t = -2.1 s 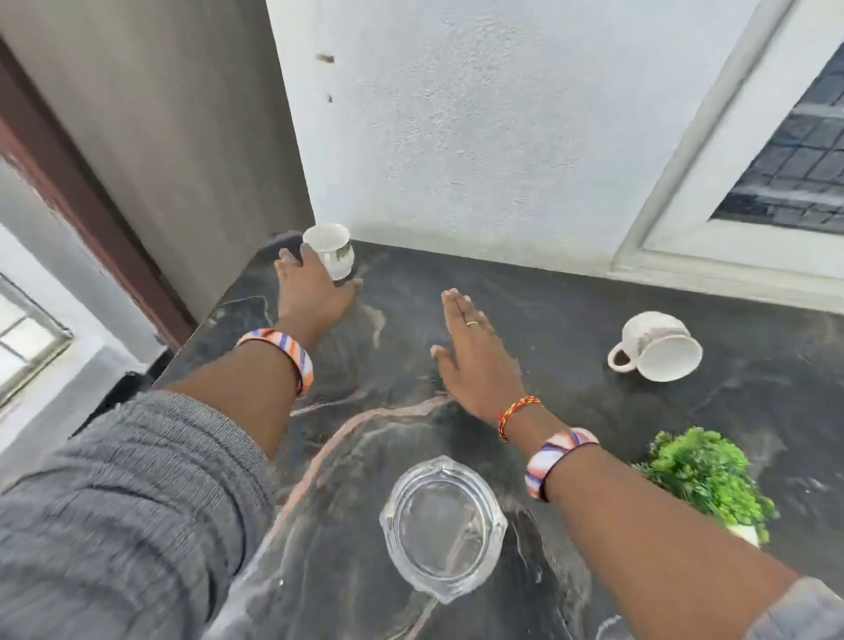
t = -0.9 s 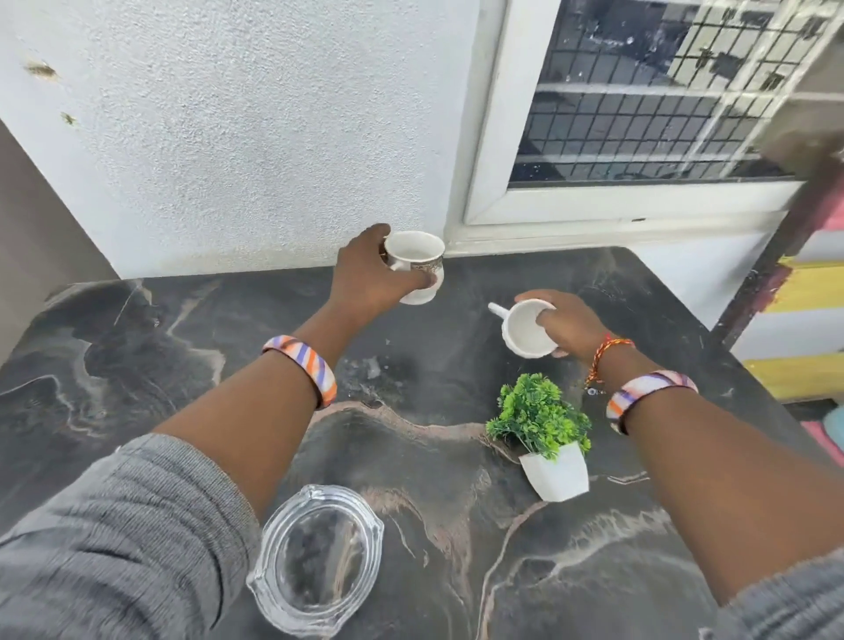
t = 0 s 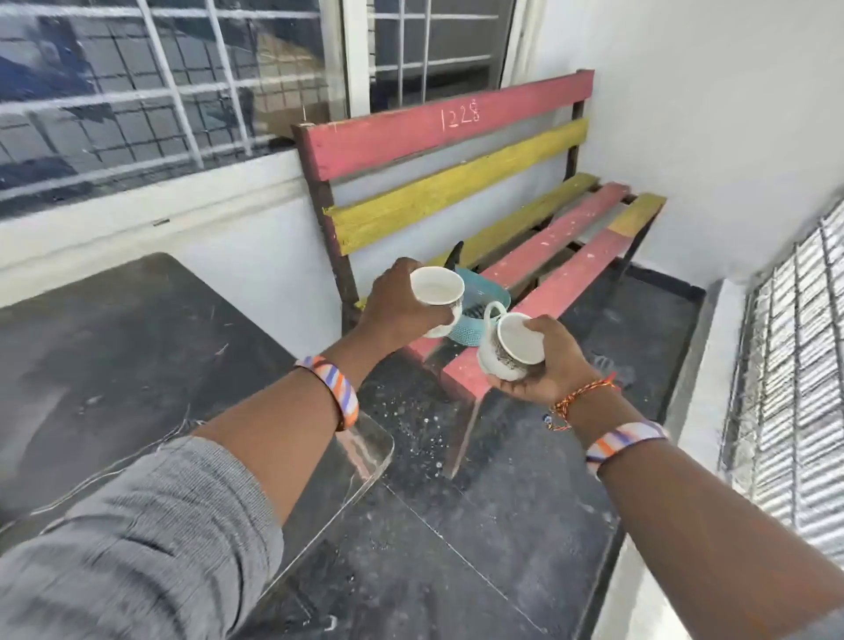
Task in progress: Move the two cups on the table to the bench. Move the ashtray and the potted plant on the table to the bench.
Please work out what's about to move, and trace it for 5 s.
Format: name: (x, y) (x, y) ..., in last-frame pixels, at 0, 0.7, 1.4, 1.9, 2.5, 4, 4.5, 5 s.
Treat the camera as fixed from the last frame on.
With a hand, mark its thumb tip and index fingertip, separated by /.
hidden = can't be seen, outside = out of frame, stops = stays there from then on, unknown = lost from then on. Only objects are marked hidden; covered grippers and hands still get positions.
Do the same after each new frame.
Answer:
white patterned cup: (438, 300) (532, 239) (527, 237) (525, 251) (521, 258) stops
white patterned cup: (510, 344) (586, 255) (586, 219) (549, 235) (536, 244) stops
left hand: (454, 308)/(425, 270) (548, 239)/(522, 224) (541, 233)/(519, 228) (521, 245)/(526, 239) (519, 252)/(525, 248) (550, 293)/(542, 302) (502, 335)/(493, 345) (316, 332)/(317, 343)
right hand: (507, 321)/(492, 329) (589, 258)/(581, 265) (585, 227)/(579, 224) (552, 241)/(541, 240) (539, 246)/(531, 248) unknown

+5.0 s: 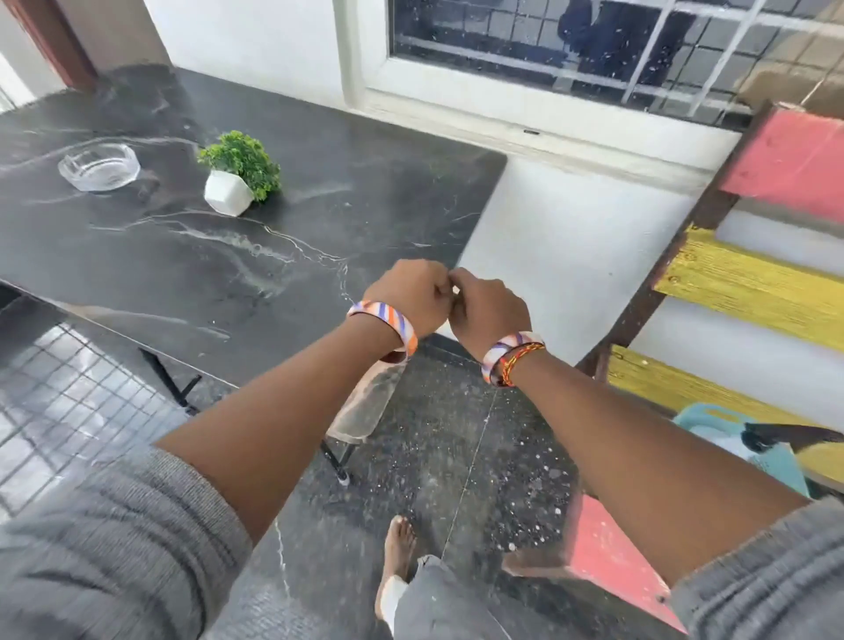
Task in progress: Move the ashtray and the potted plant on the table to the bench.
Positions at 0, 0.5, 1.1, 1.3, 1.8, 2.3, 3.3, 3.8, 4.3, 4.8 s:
clear glass ashtray: (99, 166) (99, 166) (105, 166) (103, 167) (120, 141) (345, 235) outside outside outside outside
small green plant in white pot: (237, 174) (237, 174) (261, 177) (260, 177) (264, 162) (484, 264) outside outside outside outside
left hand: (439, 288)/(438, 300) (232, 164)/(249, 169) (94, 164)/(69, 153) (67, 159)/(71, 162) (88, 120)/(100, 122) (310, 210)/(325, 214) outside outside outside outside
right hand: (458, 298)/(444, 280) (258, 187)/(262, 163) (216, 184)/(258, 153) (221, 182)/(259, 155) (224, 161)/(263, 141) (432, 236)/(523, 269) outside outside outside outside

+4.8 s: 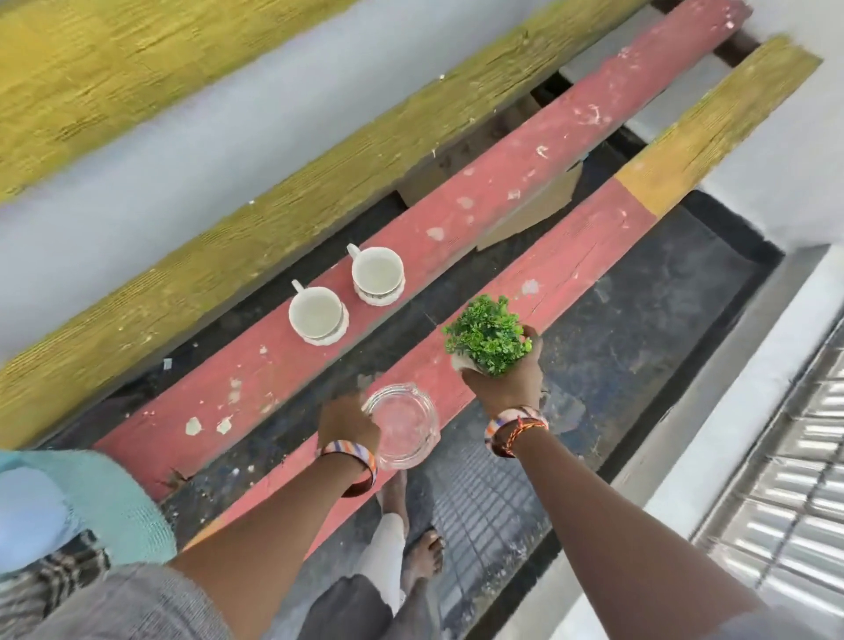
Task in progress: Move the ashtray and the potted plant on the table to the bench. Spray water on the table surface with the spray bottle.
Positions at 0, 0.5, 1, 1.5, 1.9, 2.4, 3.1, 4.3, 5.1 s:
small green plant in white pot: (485, 338) (467, 353) stops
white spray bottle with black trigger: (26, 515) (26, 515) (26, 515) (26, 515) (7, 503) outside hidden hidden hidden
left hand: (358, 412)/(354, 391) (355, 412)/(354, 393) (339, 450)/(349, 444) outside/(36, 602) outside outside unknown
right hand: (465, 364)/(510, 328) (449, 384)/(493, 338) (446, 438)/(464, 417) (147, 557)/(163, 515) outside outside unknown

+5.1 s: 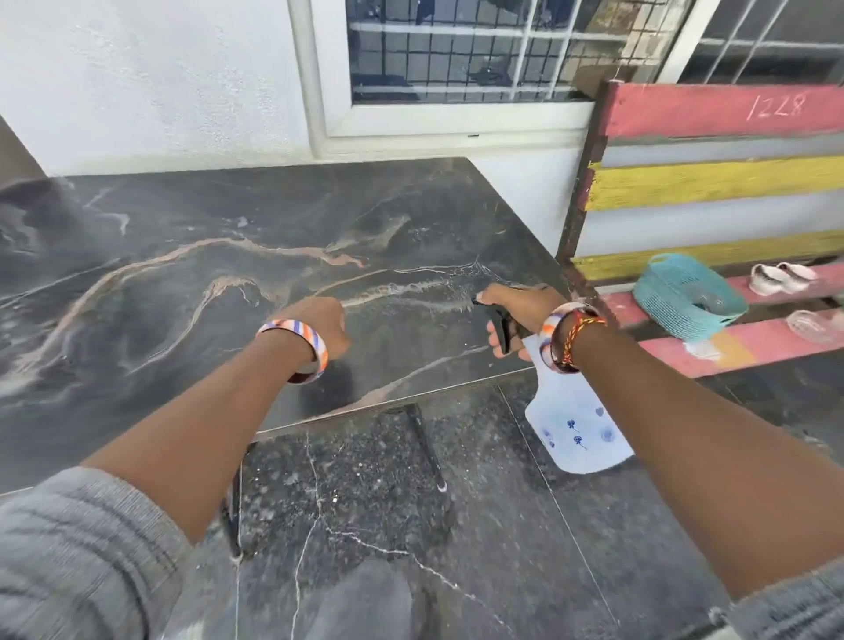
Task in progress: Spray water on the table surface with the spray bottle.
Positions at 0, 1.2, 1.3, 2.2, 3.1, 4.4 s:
white spray bottle with black trigger: (567, 402) (208, 236) (184, 239) (265, 389) (655, 437) (683, 271)
left hand: (325, 336)/(326, 346) outside/(11, 298) outside (5, 393)/(56, 377) (501, 317)/(521, 324) (665, 281)/(653, 291)
right hand: (473, 301)/(484, 320) (121, 163)/(144, 185) (86, 172)/(112, 195) (114, 353)/(157, 363) (588, 349)/(598, 365) (680, 260)/(687, 264)

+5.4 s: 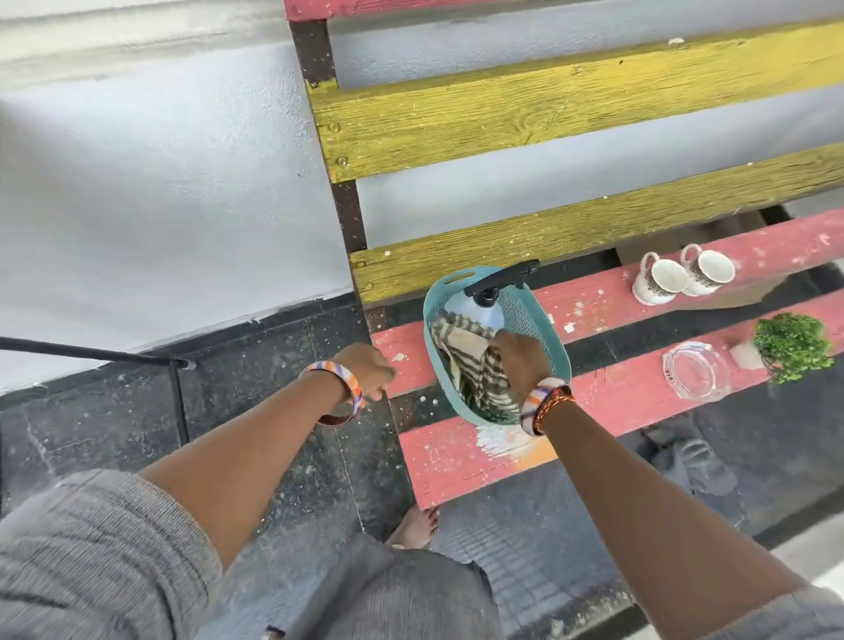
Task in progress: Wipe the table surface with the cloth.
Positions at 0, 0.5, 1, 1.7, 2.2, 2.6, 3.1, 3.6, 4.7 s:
checkered cloth: (475, 366) (136, 430) outside outside outside outside outside outside outside
left hand: (391, 376)/(391, 378) (151, 445)/(197, 390) outside outside outside outside outside outside outside
right hand: (488, 331)/(502, 352) (10, 376)/(149, 311) outside outside outside outside outside outside outside

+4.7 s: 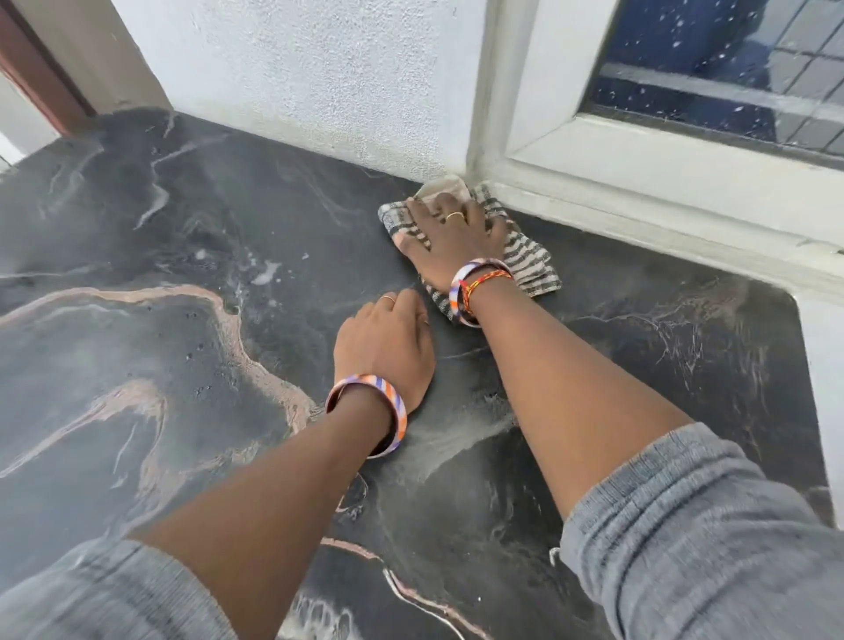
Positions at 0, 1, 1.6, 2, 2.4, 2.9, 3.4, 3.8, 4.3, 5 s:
checkered cloth: (464, 244) (521, 289) (767, 388) (711, 486) (422, 431) outside outside outside outside outside
left hand: (418, 308)/(413, 313) (415, 312)/(412, 316) (419, 309)/(412, 312) (407, 355)/(423, 355) (309, 371)/(324, 369) (355, 478)/(375, 484) (257, 561)/(293, 551) outside outside outside
right hand: (402, 231)/(412, 195) (473, 269)/(477, 231) (810, 375)/(829, 386) (673, 448)/(699, 402) (392, 412)/(398, 353) outside outside/(371, 576) outside outside outside

